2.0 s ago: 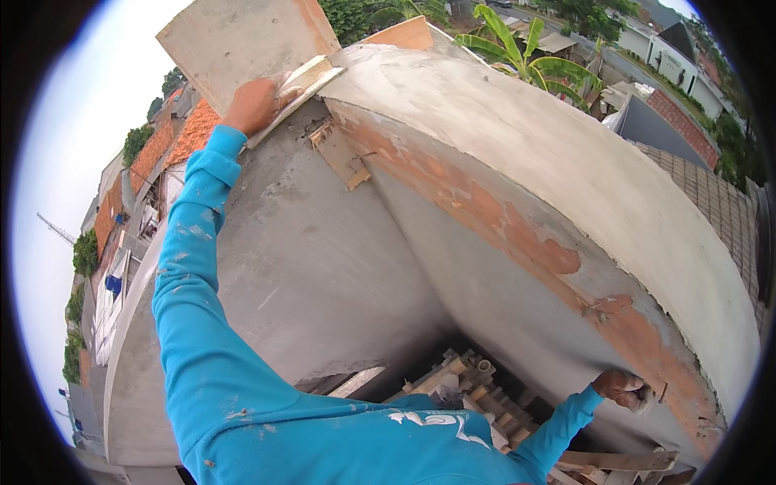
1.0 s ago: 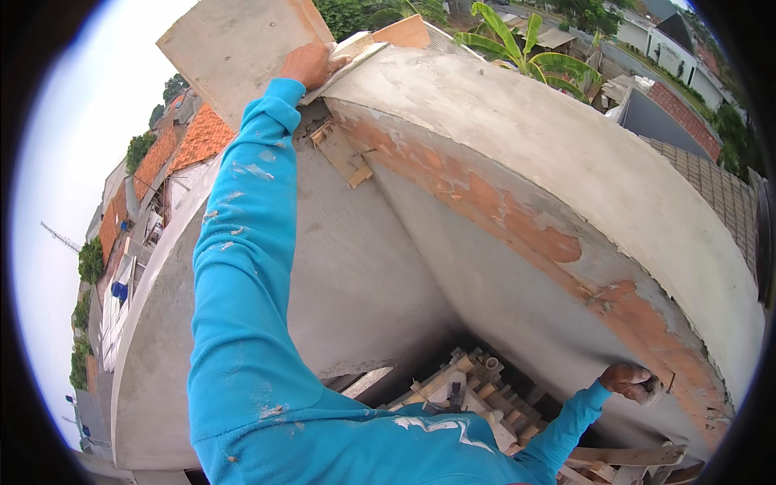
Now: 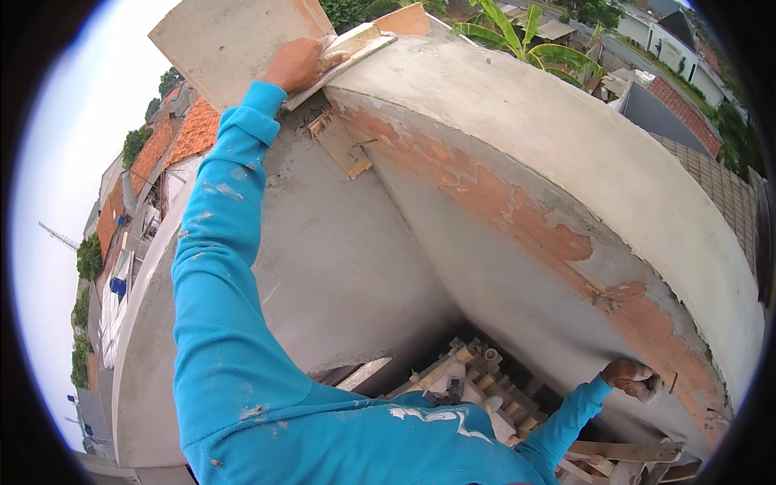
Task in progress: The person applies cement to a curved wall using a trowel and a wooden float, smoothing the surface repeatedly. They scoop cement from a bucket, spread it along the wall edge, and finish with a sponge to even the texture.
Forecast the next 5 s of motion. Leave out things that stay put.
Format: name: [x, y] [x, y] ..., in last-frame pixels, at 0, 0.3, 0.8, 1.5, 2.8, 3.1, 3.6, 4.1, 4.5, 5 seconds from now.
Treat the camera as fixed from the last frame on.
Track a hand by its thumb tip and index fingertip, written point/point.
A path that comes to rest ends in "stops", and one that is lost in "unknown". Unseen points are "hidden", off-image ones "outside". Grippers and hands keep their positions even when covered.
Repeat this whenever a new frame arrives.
wooden plastering float: [347, 56] [266, 87] [311, 59] [286, 86] [397, 35] [347, 50] [334, 62] [347, 64] [349, 52] [355, 31]
left hand: [341, 56]/[329, 39] [259, 88]/[246, 67] [313, 57]/[295, 54] [272, 101]/[248, 71] [216, 178]/[198, 175] [216, 178]/[204, 178] [214, 182]/[202, 180] [213, 184]/[202, 182] [214, 181]/[205, 179] [207, 181]/[201, 181]
right hand: [649, 370]/[656, 379] [651, 364]/[658, 374] [651, 366]/[659, 372] [653, 361]/[661, 370] [412, 44]/outside [335, 46]/[338, 24] [318, 63]/[329, 40] [335, 62]/[353, 40] [334, 56]/[347, 32] [327, 32]/[345, 5]

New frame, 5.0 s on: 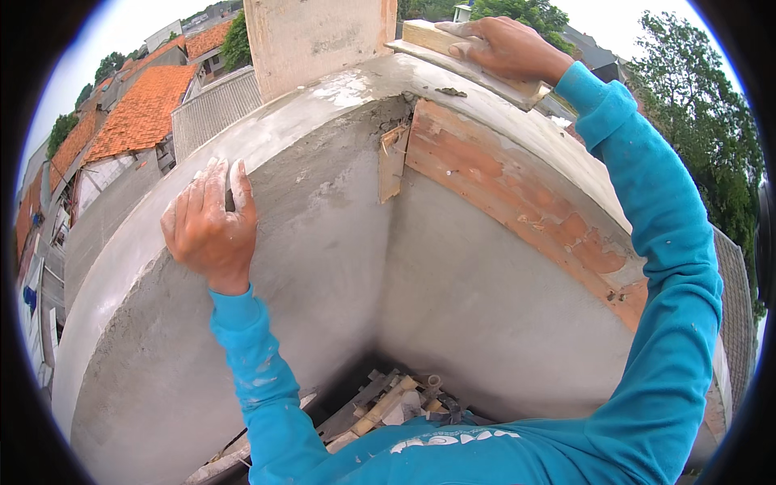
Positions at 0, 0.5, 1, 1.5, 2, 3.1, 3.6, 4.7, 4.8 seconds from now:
wooden plastering float: [470, 63] [488, 83] [500, 116] [496, 91] [597, 199] [710, 287] [604, 420] outside outside
trowel with wooden handle: hidden hidden hidden hidden hidden hidden [666, 441] [649, 453] [654, 447]
left hand: [236, 166]/[222, 163] [235, 168]/[221, 165] [235, 165]/[221, 163] [230, 167]/[216, 165] [228, 172]/[218, 165] [223, 163]/[213, 159] [250, 159]/[238, 152] [622, 469]/[629, 472] [632, 457]/[635, 460]
right hand: [454, 52]/[462, 33] [485, 76]/[474, 55] [501, 109]/[499, 87] [496, 84]/[499, 59] [607, 205]/[605, 176] [716, 293]/[724, 269] [611, 429]/[612, 406] outside outside

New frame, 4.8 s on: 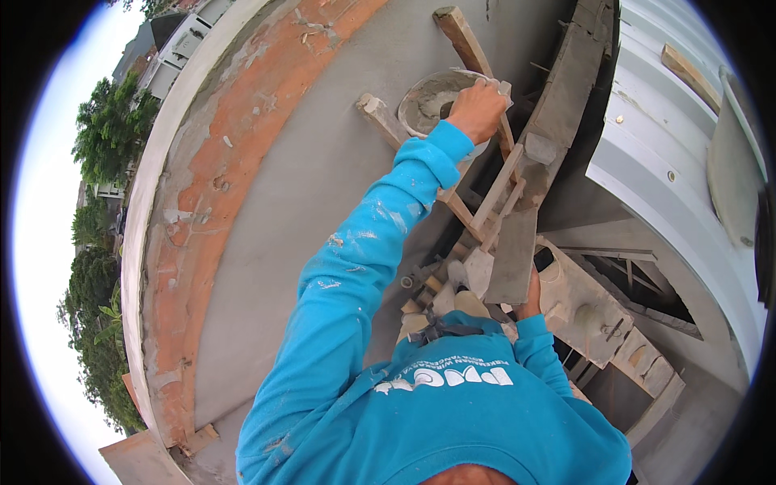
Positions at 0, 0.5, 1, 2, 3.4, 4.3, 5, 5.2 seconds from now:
wooden plastering float: [513, 255] [500, 244] [496, 242] [509, 234] [524, 182] [476, 96] [512, 85] [512, 95]
trowel with wooden handle: [451, 112] [439, 106] [449, 105] [446, 117] [431, 114] [404, 132] [386, 142] [412, 136]
left hand: [490, 115]/[499, 105] [425, 109]/[419, 102] [435, 114]/[423, 110] [444, 120]/[431, 129] [425, 134]/[427, 136] [420, 182]/[407, 153] [407, 182]/[403, 147] [431, 152]/[424, 126]
right hand: [526, 259]/[513, 250] [513, 245]/[503, 238] [514, 240]/[504, 232] [524, 236]/[517, 226] [534, 188]/[524, 177] [490, 96]/[480, 86] [511, 98]/[501, 86] [523, 101]/[507, 87]

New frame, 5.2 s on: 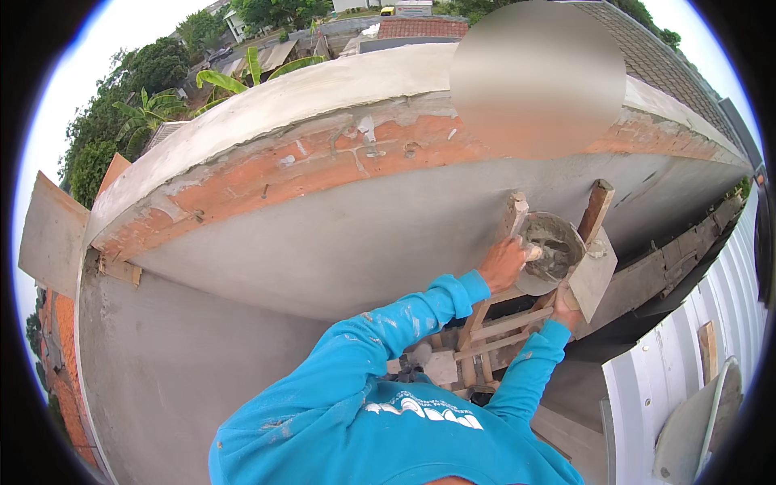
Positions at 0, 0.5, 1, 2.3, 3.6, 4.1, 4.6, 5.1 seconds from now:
wooden plastering float: [593, 275] [588, 285] [591, 252] [85, 144] [91, 192] [106, 202] [111, 160] [90, 210]
left hand: [518, 265]/[530, 245] [510, 261]/[516, 237] [381, 303]/[379, 287] [70, 295]/[70, 301] [71, 295]/[73, 301] stops
right hand: [596, 286]/[594, 268] [594, 303]/[593, 279] [599, 264]/[592, 221] [75, 129]/[74, 140] [92, 188]/[88, 200] [102, 186]/[99, 201] [107, 156]/[106, 165] [88, 205]/[84, 212]

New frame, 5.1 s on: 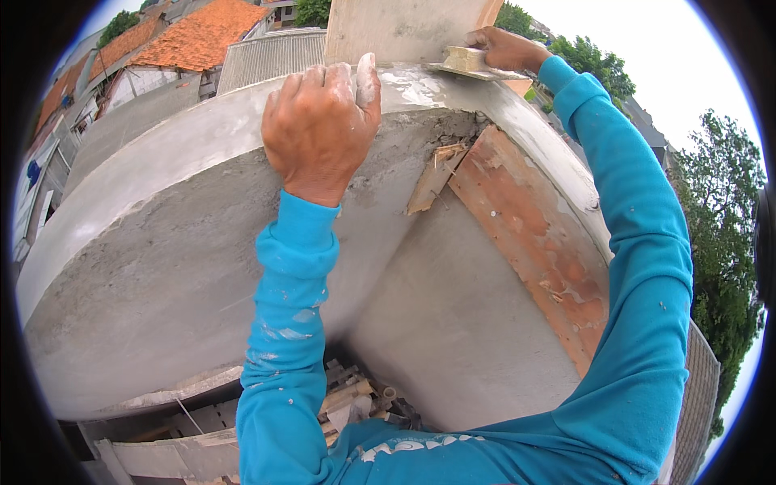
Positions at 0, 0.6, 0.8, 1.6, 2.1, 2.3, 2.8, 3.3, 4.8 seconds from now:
wooden plastering float: [475, 64] [480, 55] [469, 58] [568, 129] [475, 95] [509, 75] [485, 85] [570, 127] [498, 99]
right hand: [491, 62]/[463, 47] [492, 51]/[465, 47] [475, 52]/[451, 49] [577, 120]/[549, 104] [493, 84]/[461, 69] [519, 71]/[485, 56] [508, 79]/[471, 71] [586, 131]/[555, 107] [494, 98]/[485, 59]

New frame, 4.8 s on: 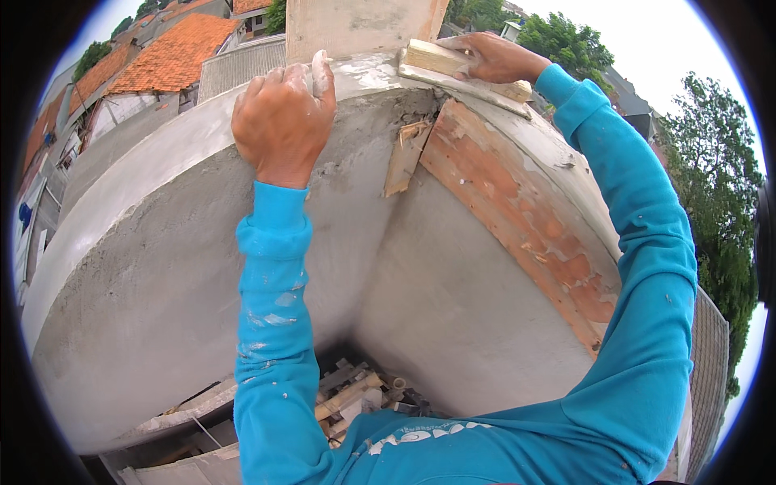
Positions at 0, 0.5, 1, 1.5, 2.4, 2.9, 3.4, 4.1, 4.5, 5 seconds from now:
wooden plastering float: [463, 76] [487, 50] [458, 52] [588, 187] [458, 48] [499, 65] [460, 53] [635, 245] [677, 261] [559, 116]
left hand: [321, 60]/[297, 83] [320, 62]/[296, 79] [322, 60]/[297, 78] [313, 62]/[286, 71] [323, 63]/[296, 76] [321, 62]/[294, 80] [322, 63]/[294, 73] [309, 61]/[279, 73] [316, 60]/[284, 75] [318, 60]/[287, 76]
right hand: [458, 76]/[446, 40] [485, 50]/[462, 26] [465, 57]/[443, 41] [612, 197]/[571, 156] [462, 51]/[437, 37] [518, 69]/[479, 49] [468, 55]/[441, 41] [653, 255]/[624, 223] [689, 278]/[679, 225] [560, 121]/[536, 91]

